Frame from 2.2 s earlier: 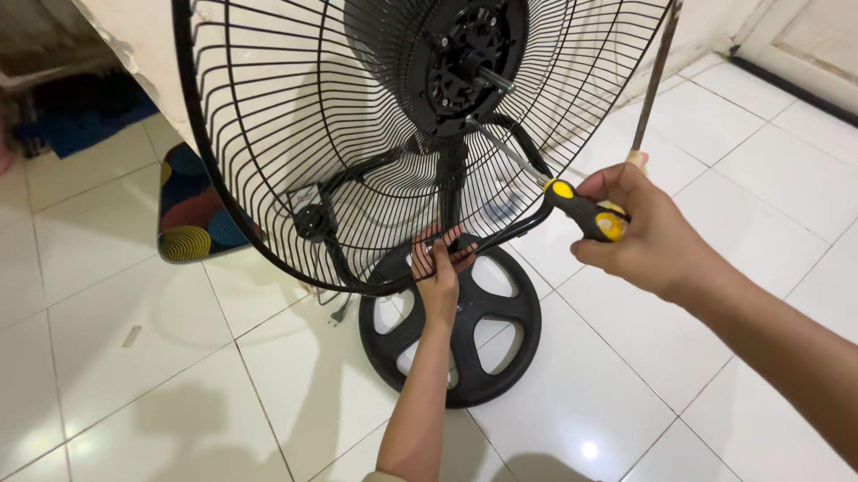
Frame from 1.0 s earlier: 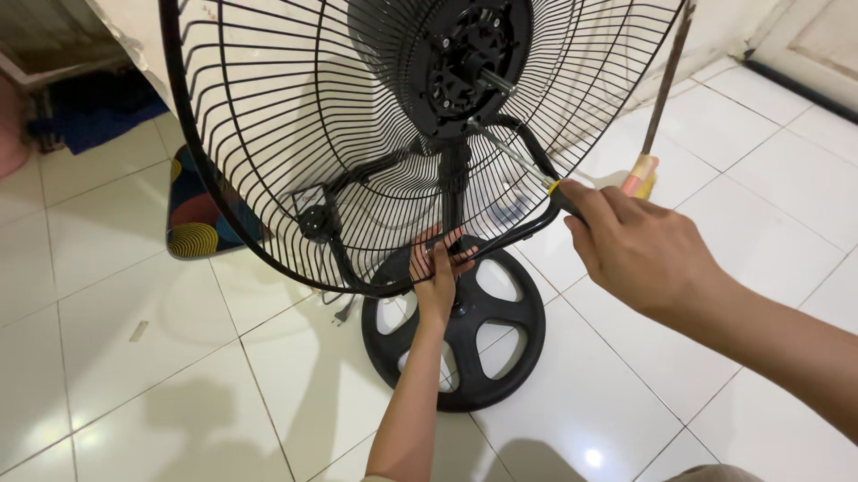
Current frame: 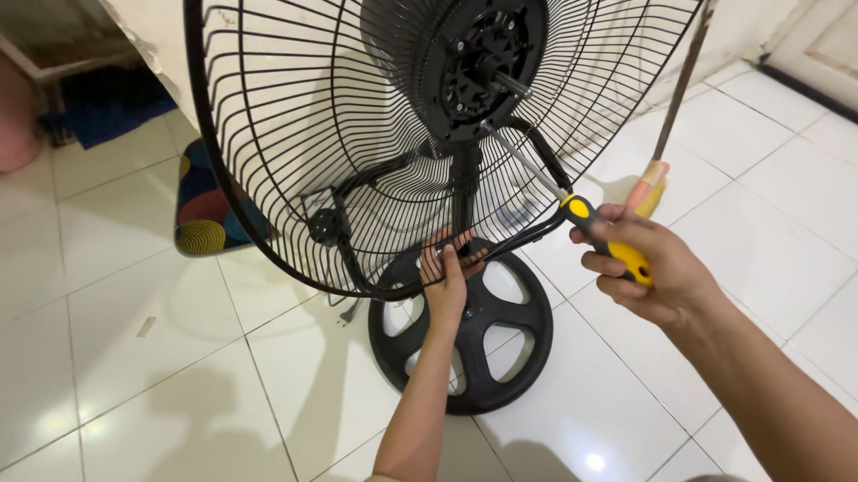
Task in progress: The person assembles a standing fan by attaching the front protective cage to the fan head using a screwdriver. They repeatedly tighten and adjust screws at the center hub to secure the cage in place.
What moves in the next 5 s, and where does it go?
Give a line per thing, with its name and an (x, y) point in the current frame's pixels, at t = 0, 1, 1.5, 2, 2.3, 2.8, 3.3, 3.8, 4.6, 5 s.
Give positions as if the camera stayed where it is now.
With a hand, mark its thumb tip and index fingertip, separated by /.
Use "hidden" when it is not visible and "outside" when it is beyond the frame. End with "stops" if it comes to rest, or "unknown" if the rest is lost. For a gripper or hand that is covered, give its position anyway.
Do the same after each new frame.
yellow and black screwdriver: (568, 201) (584, 210) (594, 206) (596, 208) (601, 209) (598, 212) (592, 205) (596, 200) (576, 222) (583, 286)
black wire rear fan cage: (446, 84) (441, 82) (445, 82) (429, 87) (429, 88) (427, 89) (432, 89) (432, 88) (428, 87) (422, 85)
left hand: (447, 246)/(449, 232) (433, 240)/(435, 228) (434, 244)/(435, 229) (436, 245)/(437, 231) (437, 248)/(436, 234) (437, 250)/(437, 237) (439, 251)/(439, 239) (440, 251)/(442, 239) (413, 245)/(424, 237) (400, 252)/(401, 241)
right hand: (600, 230)/(597, 215) (582, 267)/(582, 209) (594, 261)/(588, 203) (595, 266)/(583, 205) (595, 264)/(586, 205) (589, 259)/(592, 214) (600, 248)/(592, 199) (620, 212)/(591, 206) (582, 261)/(583, 227) (563, 290)/(580, 284)

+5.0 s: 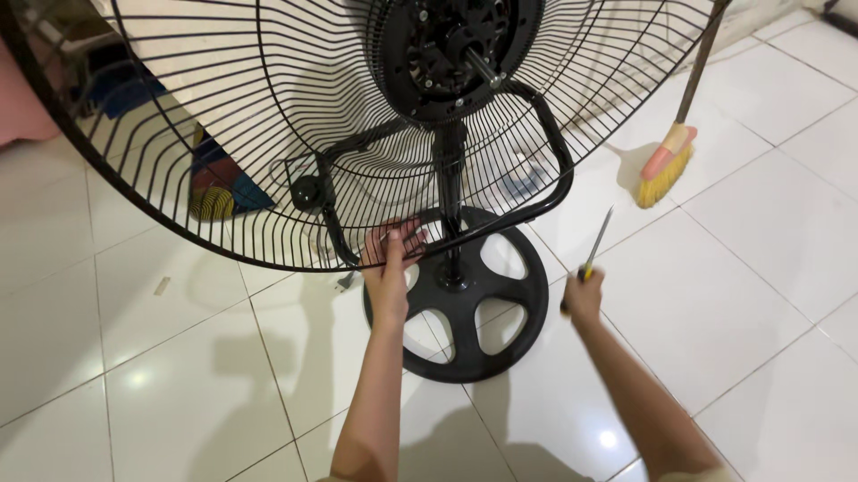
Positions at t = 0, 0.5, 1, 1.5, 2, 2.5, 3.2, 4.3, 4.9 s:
yellow and black screwdriver: (587, 268) (542, 343) (540, 348) (550, 335) stops
left hand: (394, 231)/(397, 219) (422, 254)/(331, 280) (519, 295)/(496, 263) (562, 324)/(562, 284) (629, 308)/(625, 261) (725, 357)/(739, 300) outside outside unknown
right hand: (568, 271)/(587, 265) (530, 348)/(548, 342) (525, 352)/(547, 346) (544, 328)/(580, 310) (632, 310)/(707, 295) (724, 375)/(829, 352) outside unknown

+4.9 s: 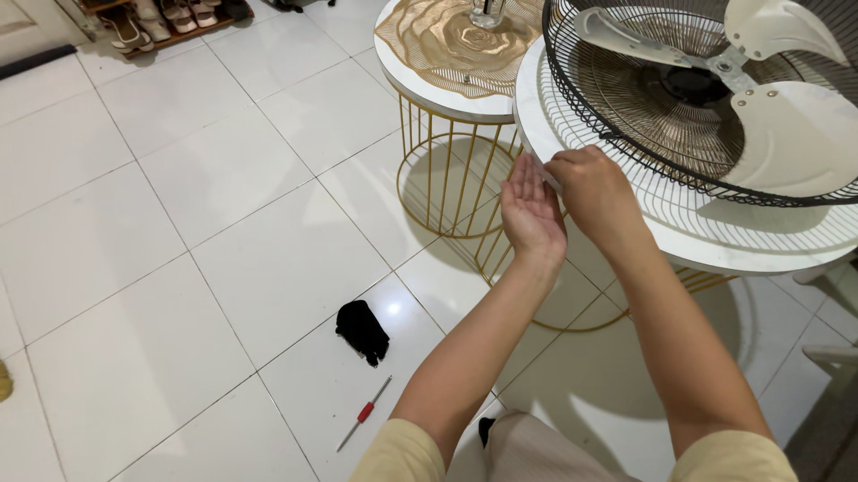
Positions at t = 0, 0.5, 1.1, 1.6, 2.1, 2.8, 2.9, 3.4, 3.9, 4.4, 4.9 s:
small silver screw: (544, 167) (484, 196) (327, 276) hidden hidden hidden hidden hidden outside outside outside
small silver screw: hidden hidden (338, 274) hidden hidden outside outside outside outside outside outside
left hand: (503, 183)/(523, 156) (458, 197)/(485, 167) (297, 284)/(318, 247) (113, 407)/(136, 352) outside/(87, 441) outside outside outside outside outside unknown
right hand: (563, 183)/(550, 173) (499, 207)/(487, 188) (331, 291)/(312, 278) (154, 409)/(129, 405) outside outside outside outside outside outside outside

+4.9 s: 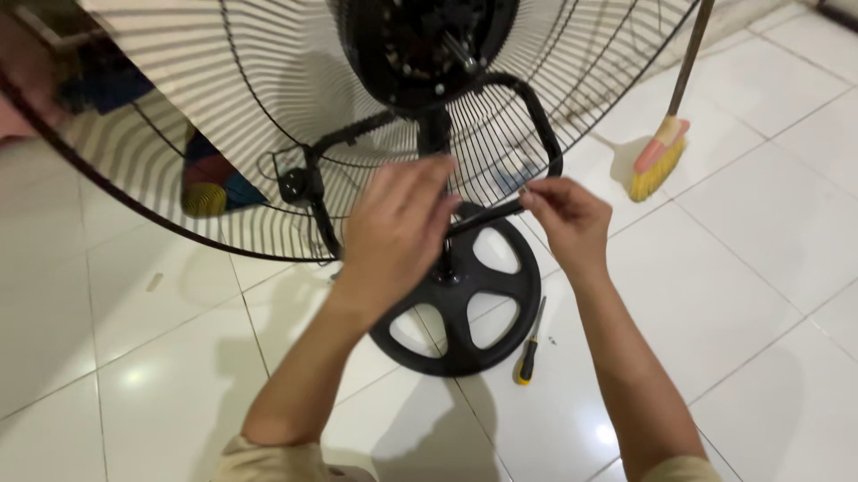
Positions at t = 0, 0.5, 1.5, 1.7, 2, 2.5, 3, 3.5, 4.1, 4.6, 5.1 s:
black wire rear fan cage: (395, 54) (412, 35) (425, 10) (426, 19) (423, 17) (433, 23) (433, 16) (434, 1) (437, 12) (439, 15) (442, 18)
small silver screw: (523, 193) (467, 14) outside outside outside outside outside outside outside outside (443, 2)
left hand: (455, 204)/(452, 167) (97, 83)/(9, 6) (62, 96)/(62, 52) (59, 97)/(61, 54) (64, 93)/(63, 53) (74, 93)/(75, 50) (83, 87)/(87, 57) (81, 84)/(83, 55) (93, 87)/(107, 69) (96, 89)/(102, 60) (95, 86)/(95, 52)
right hand: (529, 198)/(531, 187) (472, 31)/(478, 8) outside outside (452, 1)/outside outside (460, 6)/(467, 2) outside (458, 0)/(465, 7) outside (452, 5)/outside

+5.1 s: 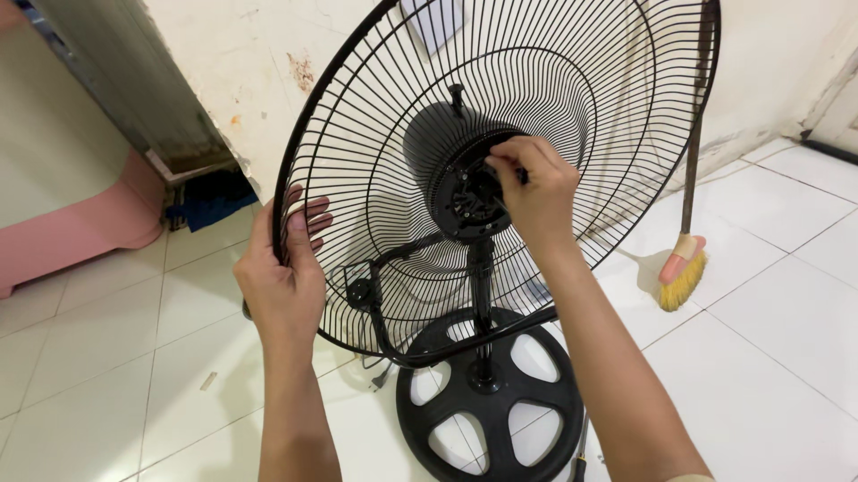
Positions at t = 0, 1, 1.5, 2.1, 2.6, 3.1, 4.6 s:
black wire rear fan cage: (489, 165) (488, 166) (489, 163) (488, 164) (486, 163) (485, 162) (474, 182)
left hand: (297, 212)/(297, 194) (292, 219)/(281, 191) (292, 219)/(280, 191) (298, 220)/(283, 189) (298, 219)/(282, 190) (308, 223)/(280, 193) (469, 212)/(491, 154)

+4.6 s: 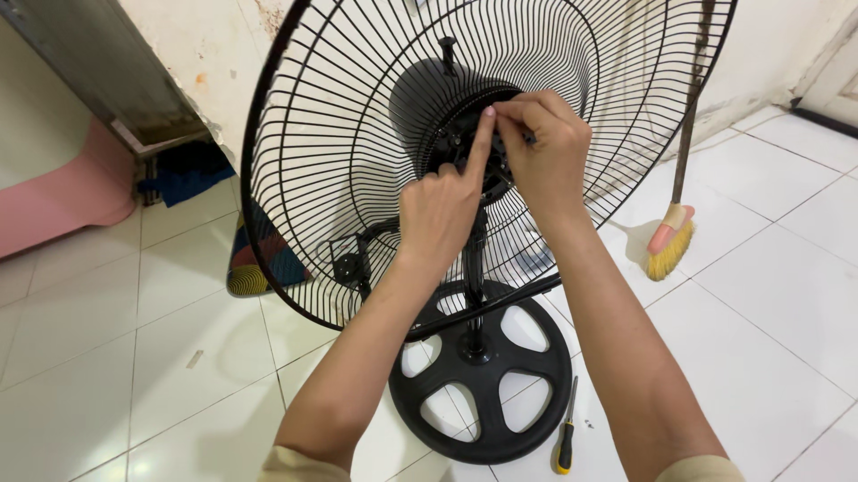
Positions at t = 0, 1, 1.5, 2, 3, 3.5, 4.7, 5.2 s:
yellow and black screwdriver: (568, 423) (568, 423) (568, 414) (634, 342) (583, 199) (575, 195) (605, 176) (604, 185)
small silver screw: (492, 107) hidden hidden hidden (494, 108) (493, 116) (510, 108) (508, 108)
left hand: (459, 179)/(484, 112) (461, 179)/(463, 173) (459, 178)/(455, 179) (479, 164)/(486, 109) (478, 172)/(480, 114) (424, 210)/(412, 189) (346, 288)/(332, 220) (344, 286)/(330, 219)
right hand: (499, 109)/(502, 103) (567, 413)/(566, 399) (548, 441)/(573, 418) (611, 375)/(642, 362) (617, 229)/(620, 210) (611, 230)/(614, 203) (662, 234)/(692, 182) (658, 243)/(687, 207)

